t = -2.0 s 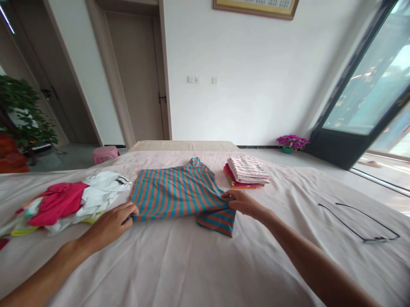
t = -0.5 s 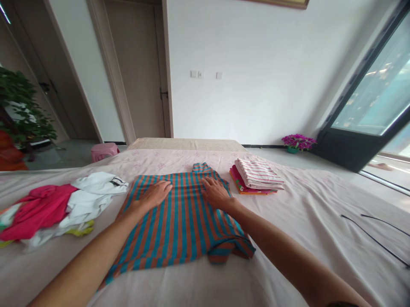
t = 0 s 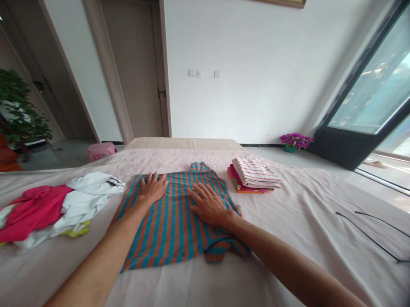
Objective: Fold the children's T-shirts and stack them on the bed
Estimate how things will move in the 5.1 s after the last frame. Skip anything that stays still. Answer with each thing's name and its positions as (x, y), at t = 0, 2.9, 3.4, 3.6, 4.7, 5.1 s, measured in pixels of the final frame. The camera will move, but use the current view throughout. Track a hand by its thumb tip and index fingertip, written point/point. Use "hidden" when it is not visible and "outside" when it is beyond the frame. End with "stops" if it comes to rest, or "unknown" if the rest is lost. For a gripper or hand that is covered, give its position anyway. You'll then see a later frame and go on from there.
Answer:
teal and orange striped T-shirt: (177, 215) (174, 204) (178, 219) (176, 218) (178, 216) (174, 215)
right hand: (193, 208)/(191, 192) (235, 212)/(228, 199) (231, 206)/(224, 206) (213, 204)/(205, 203) (213, 203)/(213, 190) (214, 180)/(211, 176)

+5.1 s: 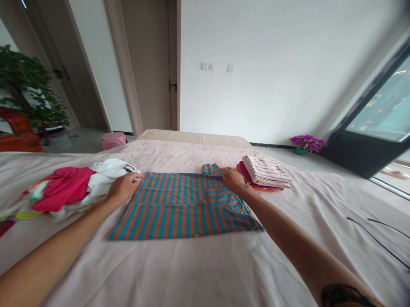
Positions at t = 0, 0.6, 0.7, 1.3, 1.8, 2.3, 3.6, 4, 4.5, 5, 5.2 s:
teal and orange striped T-shirt: (184, 204) (183, 206) (183, 205) (184, 212) (184, 215) (184, 217) (192, 215) (191, 215) (189, 213) stops
left hand: (140, 180)/(144, 178) (150, 174)/(152, 173) (149, 173)/(150, 172) (137, 203)/(140, 201) (131, 212)/(134, 210) (127, 216)/(131, 216) (191, 210)/(197, 202) (202, 212)/(209, 198) (208, 221)/(221, 225) (183, 222)/(198, 215) (152, 222)/(168, 217)
right hand: (224, 175)/(221, 171) (217, 170)/(217, 169) (219, 168)/(219, 168) (241, 208)/(229, 200) (255, 226)/(237, 215) (244, 226)/(235, 227) (239, 186)/(235, 179) (238, 190)/(239, 182) (240, 195)/(239, 187) (232, 211)/(227, 197) (220, 217)/(213, 201)

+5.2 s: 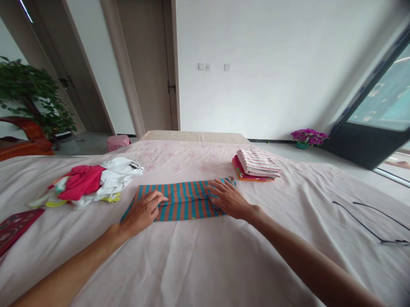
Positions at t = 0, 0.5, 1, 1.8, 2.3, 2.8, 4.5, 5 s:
teal and orange striped T-shirt: (186, 200) (184, 200) (182, 201) (187, 202) (186, 201) (186, 201) (184, 201) (196, 200)
left hand: (155, 206)/(169, 203) (159, 205)/(163, 202) (146, 205)/(153, 205) (183, 200)/(185, 188) (210, 193)/(211, 188) (218, 209)/(223, 198) (148, 201)/(144, 196) (171, 189)/(170, 176)
right hand: (213, 201)/(207, 189) (205, 197)/(202, 193) (201, 199)/(201, 201) (219, 191)/(218, 181) (238, 181)/(233, 173) (237, 179)/(233, 180) (209, 200)/(206, 187) (210, 200)/(207, 188)

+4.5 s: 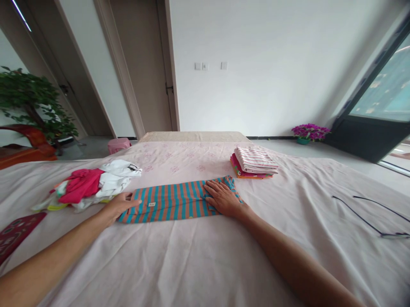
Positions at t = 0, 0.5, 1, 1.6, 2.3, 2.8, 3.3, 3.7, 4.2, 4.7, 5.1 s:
teal and orange striped T-shirt: (181, 200) (192, 199) (203, 199) (203, 199) (204, 198) (205, 198) (206, 199) (206, 198) (183, 199) (199, 202) (206, 197)
left hand: (145, 201)/(142, 196) (167, 189)/(166, 177) (196, 189)/(189, 176) (196, 197)/(195, 187) (198, 182)/(199, 179) (208, 197)/(206, 183) (177, 190)/(170, 179) (183, 198)/(182, 194) (163, 191)/(163, 181) (195, 186)/(192, 173) (217, 200)/(212, 186)
right hand: (206, 199)/(203, 186) (206, 199)/(204, 187) (207, 199)/(204, 186) (208, 196)/(205, 185) (208, 197)/(204, 185) (208, 196)/(204, 185) (227, 176)/(222, 179) (224, 185)/(219, 181) (191, 207)/(184, 196) (195, 189)/(191, 191) (209, 183)/(208, 185)

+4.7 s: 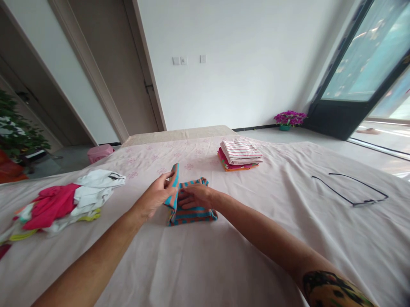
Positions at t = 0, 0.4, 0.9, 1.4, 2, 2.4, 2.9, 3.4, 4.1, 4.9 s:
teal and orange striped T-shirt: (187, 202) (194, 196) (197, 199) (196, 201) (193, 201) (192, 201) (191, 201) (190, 201) (185, 194) (191, 194)
left hand: (179, 188)/(176, 173) (204, 197)/(199, 184) (198, 197)/(195, 183) (200, 203)/(195, 187) (175, 210)/(177, 195) (168, 209)/(172, 198) (166, 210)/(172, 199) (163, 208)/(168, 197) (159, 201)/(161, 196) (171, 201)/(171, 202)
right hand: (182, 189)/(179, 193) (196, 181)/(195, 183) (202, 184)/(203, 173) (193, 191)/(191, 183) (208, 190)/(207, 181) (212, 193)/(208, 185) (200, 194)/(205, 187) (197, 193)/(197, 193) (204, 201)/(197, 200) (209, 193)/(207, 183)

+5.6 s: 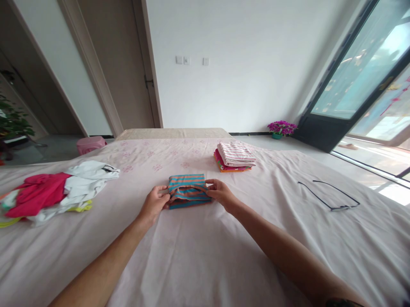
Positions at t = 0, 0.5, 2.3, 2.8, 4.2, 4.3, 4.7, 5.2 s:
teal and orange striped T-shirt: (189, 190) (190, 190) (166, 201) (169, 201) (209, 164) (220, 144) (239, 149) (239, 148)
left hand: (169, 193)/(166, 187) (168, 203)/(174, 194) (140, 191)/(141, 192) (149, 191)/(147, 195) (162, 192)/(165, 186) stops
right hand: (208, 193)/(204, 183) (210, 188)/(204, 180) (183, 188)/(179, 183) (189, 186)/(188, 183) (217, 151)/(215, 152) (231, 134)/(227, 134) (245, 146)/(244, 144) (247, 144)/(244, 142)

